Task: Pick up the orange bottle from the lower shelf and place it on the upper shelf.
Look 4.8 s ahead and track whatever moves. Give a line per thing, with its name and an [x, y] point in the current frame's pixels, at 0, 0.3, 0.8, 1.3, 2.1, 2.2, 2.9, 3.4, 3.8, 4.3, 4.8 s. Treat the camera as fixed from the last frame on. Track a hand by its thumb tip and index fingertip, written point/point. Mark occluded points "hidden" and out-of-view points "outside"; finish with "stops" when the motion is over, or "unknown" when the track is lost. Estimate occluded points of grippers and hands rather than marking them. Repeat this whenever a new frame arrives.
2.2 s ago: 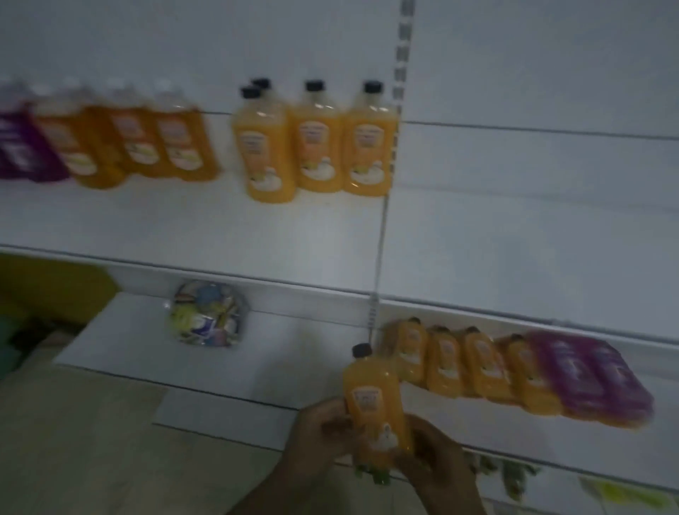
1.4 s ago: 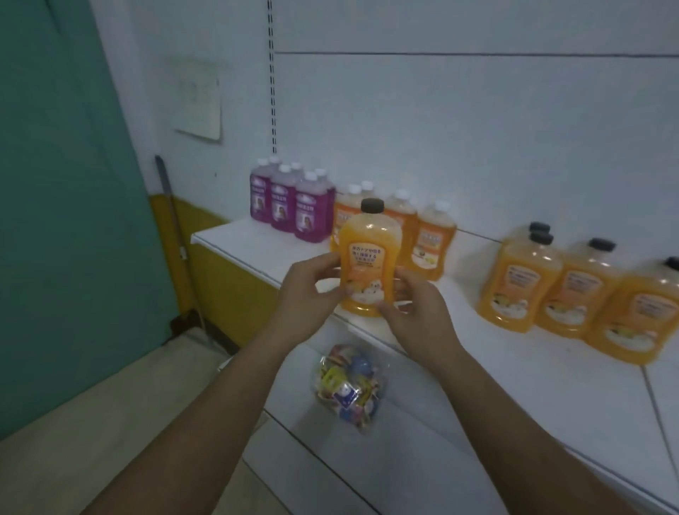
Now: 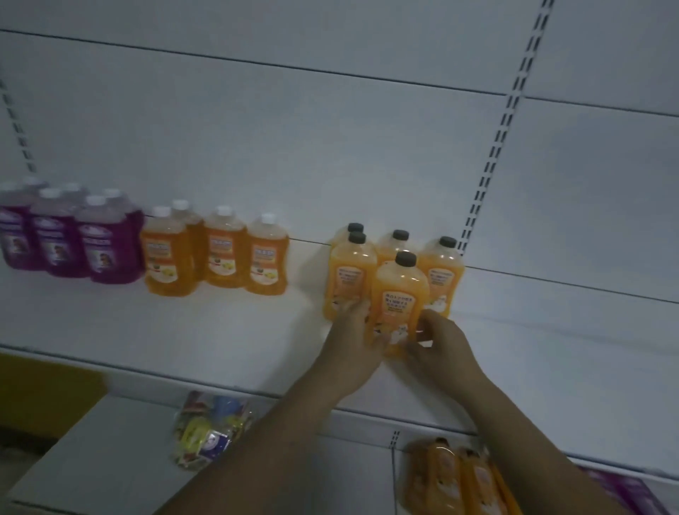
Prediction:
orange bottle with black cap: [398, 305] [402, 292] [397, 286] stops
orange bottle with black cap: [442, 478] [442, 478] [442, 478] [442, 478] [448, 473] [446, 471] outside [454, 431] [457, 306] [447, 294] [448, 295]
left hand: [393, 327]/[394, 298] [416, 330]/[408, 292] [416, 334]/[407, 295] [505, 453]/[522, 443] [473, 490]/[454, 498] [458, 485]/[444, 497] outside [446, 506]/[444, 448] [467, 340]/[467, 308] [468, 343]/[458, 306] [505, 381]/[494, 343]
right hand: [401, 336]/[401, 321] [409, 317]/[406, 305] [406, 310]/[401, 303] [583, 410]/[570, 410] [452, 497]/[454, 492] [449, 490]/[450, 488] outside [480, 506]/[488, 449] [464, 338]/[468, 311] [454, 317]/[456, 301] [497, 335]/[506, 306]

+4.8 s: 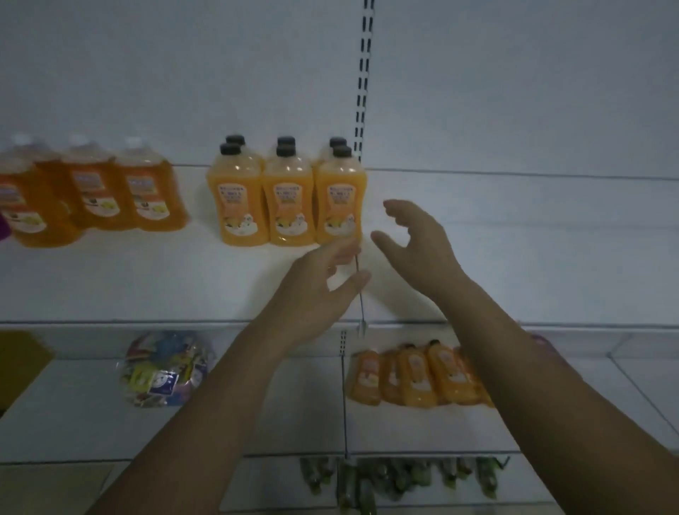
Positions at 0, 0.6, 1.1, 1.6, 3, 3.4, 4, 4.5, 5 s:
orange bottle with black cap: [416, 376] [416, 376] [419, 373] [418, 384] [240, 220] [241, 214] stops
left hand: [368, 270]/[363, 237] [420, 402]/[419, 405] [423, 388]/[423, 391] [413, 402]/[416, 404] [228, 254]/[231, 232] [231, 241]/[233, 223] [293, 302]/[296, 281] [472, 416]/[469, 415] [468, 380]/[464, 386]
right hand: [373, 231]/[386, 202] [431, 400]/[439, 390] [425, 396]/[424, 398] [422, 420]/[424, 417] [243, 246]/[247, 236] [248, 238]/[256, 229] [340, 312]/[344, 314] [482, 401]/[488, 398] [457, 385]/[465, 384]

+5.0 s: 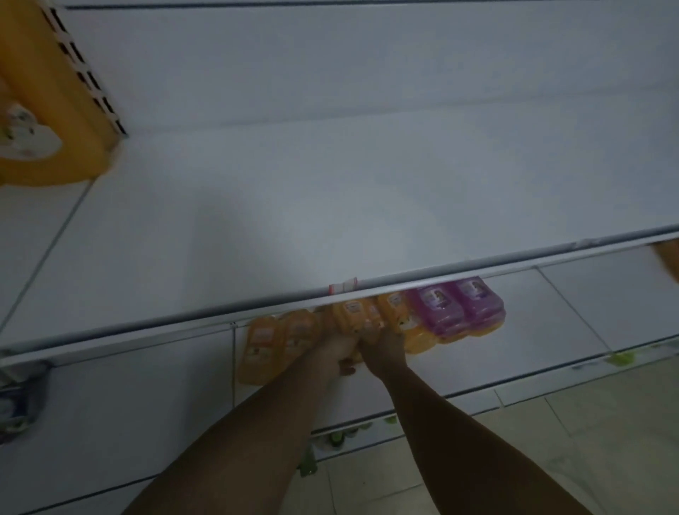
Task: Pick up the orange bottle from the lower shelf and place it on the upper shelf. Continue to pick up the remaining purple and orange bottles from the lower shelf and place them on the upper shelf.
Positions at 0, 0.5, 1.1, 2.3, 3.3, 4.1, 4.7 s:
orange bottle with black cap: [358, 319] [334, 346] outside outside outside stops
left hand: [368, 330]/[363, 338] [333, 387]/[332, 373] outside outside outside [284, 464]/[275, 385] [426, 310]/[410, 304]
right hand: [360, 335]/[372, 329] [334, 392]/[352, 370] outside outside outside [283, 429]/[327, 374] [415, 316]/[455, 297]

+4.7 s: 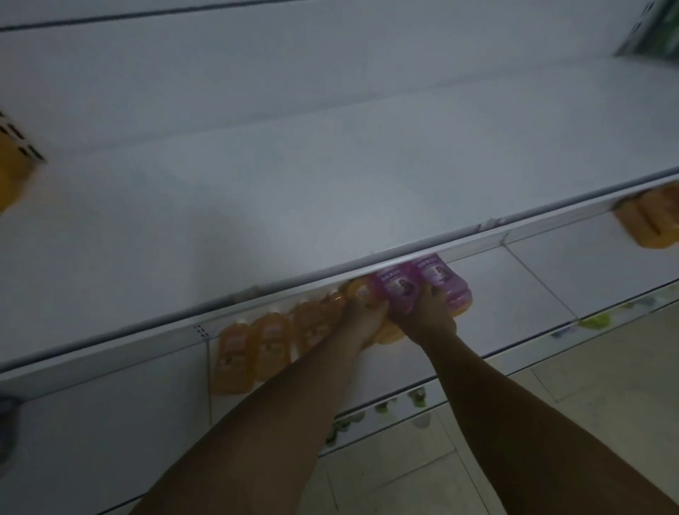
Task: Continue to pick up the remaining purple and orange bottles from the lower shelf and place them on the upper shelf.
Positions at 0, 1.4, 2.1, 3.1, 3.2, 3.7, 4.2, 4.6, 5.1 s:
left hand: [389, 301]/[376, 297] outside unknown
right hand: [381, 308]/[420, 285] outside unknown

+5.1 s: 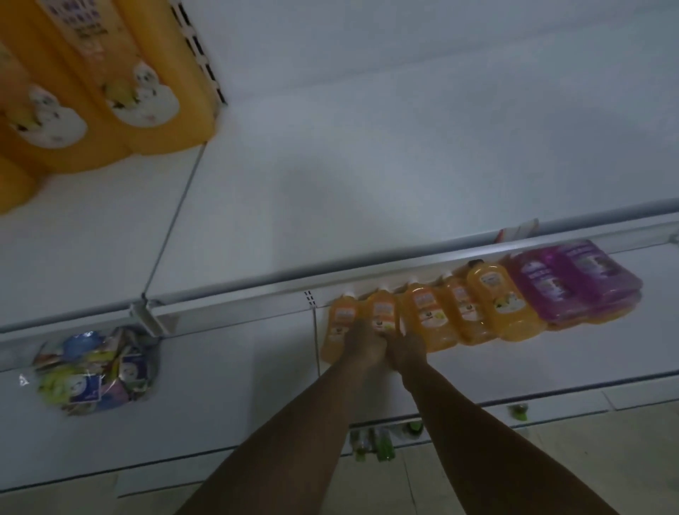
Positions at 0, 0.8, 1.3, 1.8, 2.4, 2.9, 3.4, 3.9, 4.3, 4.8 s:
orange bottle with white cap: [381, 315] [286, 466] hidden hidden outside outside hidden hidden hidden hidden
left hand: [379, 320]/[382, 324] outside/[267, 488] unknown
right hand: [377, 331]/[388, 338] outside/[322, 456] unknown

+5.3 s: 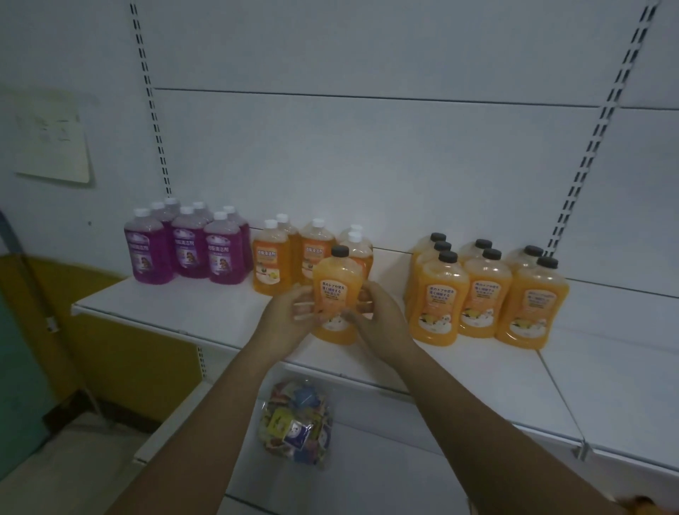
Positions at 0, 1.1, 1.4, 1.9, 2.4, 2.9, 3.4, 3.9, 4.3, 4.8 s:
orange bottle with black cap: [337, 295] [405, 318] [405, 318] [405, 318] [405, 318] [405, 318] [405, 318] [405, 318] [434, 327] [515, 320]
orange bottle with white cap: [358, 255] [358, 255] [334, 263] [337, 269] [304, 263] [305, 261] [310, 264] stops
left hand: [331, 316]/[328, 288] [346, 277]/[336, 264] [332, 277]/[342, 280] [332, 283]/[340, 273] [304, 274]/[310, 266] [307, 273]/[308, 259] [300, 281]/[297, 256] [397, 353]/[385, 315] [423, 354]/[421, 328] [509, 344]/[510, 322]
right hand: [344, 308]/[350, 287] [334, 225]/[343, 201] [353, 265]/[387, 250] [351, 282]/[359, 275] [318, 275]/[316, 271] [309, 274]/[320, 265] [314, 280]/[326, 257] [420, 347]/[444, 316] [435, 352]/[439, 329] [510, 343]/[509, 329]

